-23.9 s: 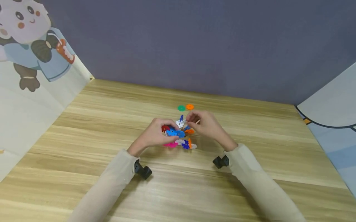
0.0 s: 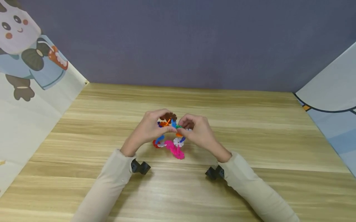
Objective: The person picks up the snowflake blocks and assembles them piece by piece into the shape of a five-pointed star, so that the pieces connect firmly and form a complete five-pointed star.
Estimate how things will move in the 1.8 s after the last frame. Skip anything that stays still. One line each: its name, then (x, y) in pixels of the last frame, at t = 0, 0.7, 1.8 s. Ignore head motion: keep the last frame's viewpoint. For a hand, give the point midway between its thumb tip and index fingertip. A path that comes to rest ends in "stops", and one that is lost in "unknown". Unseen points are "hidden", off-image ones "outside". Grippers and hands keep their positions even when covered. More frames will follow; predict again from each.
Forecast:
large multicolored snowflake block assembly: (170, 135) (174, 142) (171, 145)
brown, blue and orange snowflake cluster: (171, 120) (171, 126) (163, 129)
green snowflake block: (179, 127) (179, 132) (175, 137)
left hand: (177, 125) (178, 133) (172, 132)
right hand: (179, 129) (179, 133) (178, 142)

